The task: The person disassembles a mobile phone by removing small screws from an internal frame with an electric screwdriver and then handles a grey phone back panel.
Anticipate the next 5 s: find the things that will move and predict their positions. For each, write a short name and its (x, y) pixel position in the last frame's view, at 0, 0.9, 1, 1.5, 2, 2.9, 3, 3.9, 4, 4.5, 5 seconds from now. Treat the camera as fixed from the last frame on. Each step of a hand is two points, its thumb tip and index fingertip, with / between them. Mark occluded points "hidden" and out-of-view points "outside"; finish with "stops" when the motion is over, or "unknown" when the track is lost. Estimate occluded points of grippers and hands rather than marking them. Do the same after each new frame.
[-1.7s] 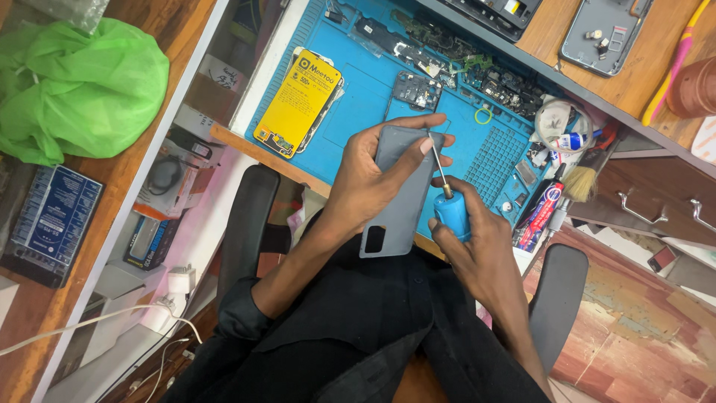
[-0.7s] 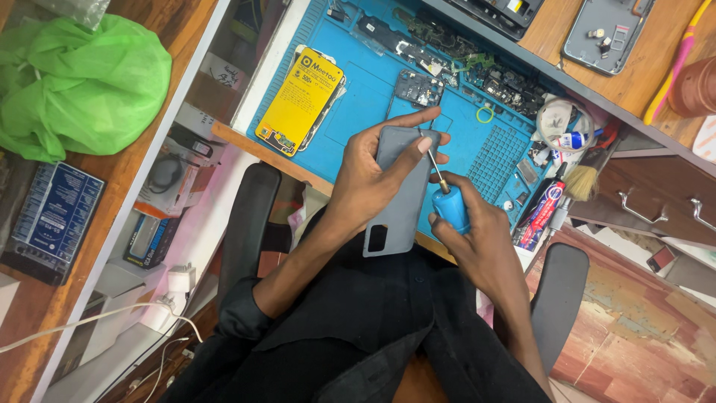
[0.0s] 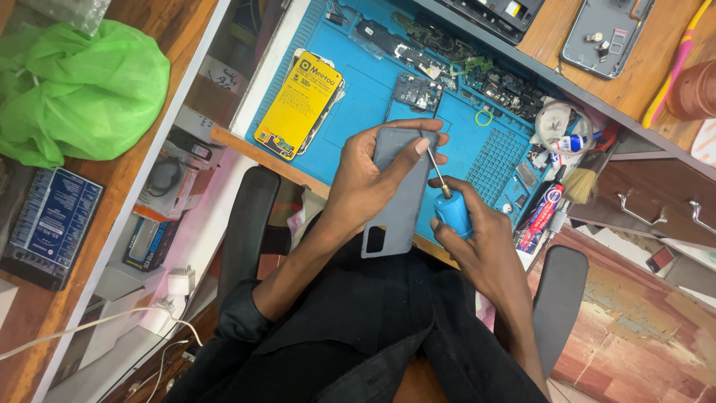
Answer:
grey phone back panel: (398, 193) (406, 166) (413, 145) (367, 80) (355, 68) (358, 71) (361, 69) (337, 72) (337, 77) (352, 97) (340, 79)
blue electric screwdriver: (452, 210) (461, 215) (475, 203) (452, 235) (433, 259) (429, 258) (430, 257) (431, 257) (432, 258) (433, 254) (444, 250)
left hand: (425, 144)/(439, 125) (350, 82)/(423, 65) (348, 85)/(431, 66) (273, 59)/(391, 42) (253, 49)/(383, 61) (261, 47)/(402, 42) (259, 51)/(409, 46) (272, 52)/(365, 49) (272, 56)/(368, 32) (293, 74)/(380, 30) (274, 60)/(374, 40)
right hand: (434, 223)/(436, 186) (428, 210)/(443, 177) (435, 197)/(456, 164) (433, 244)/(431, 193) (415, 275)/(400, 225) (420, 281)/(395, 232) (418, 281)/(394, 232) (412, 273)/(395, 220) (413, 275)/(397, 222) (410, 265)/(400, 219) (422, 261)/(414, 215)

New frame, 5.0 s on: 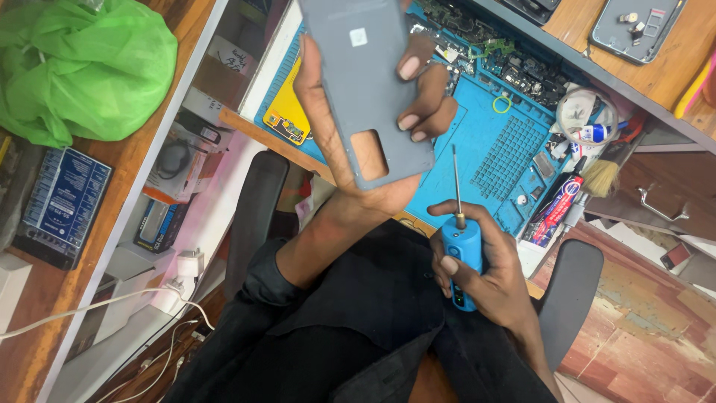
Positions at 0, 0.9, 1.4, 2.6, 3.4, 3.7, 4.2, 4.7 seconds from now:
grey phone back panel: (365, 67) (401, 74) (401, 89) (379, 94) (379, 101) (379, 101) (386, 106) (401, 116)
blue electric screwdriver: (462, 249) (457, 259) (457, 259) (452, 247) (451, 242) (450, 242) (451, 237) (455, 231)
left hand: (296, 45)/(404, 25) (356, 30)/(471, 28) (365, 57)/(465, 60) (314, 98)/(434, 25) (323, 114)/(445, 33) (320, 113)/(444, 32) (338, 125)/(448, 29) (359, 127)/(465, 32)
right hand: (438, 260)/(431, 211) (436, 276)/(422, 227) (437, 275)/(422, 232) (428, 258)/(422, 209) (428, 253)/(427, 205) (428, 253)/(426, 206) (430, 247)/(429, 200) (431, 238)/(432, 197)

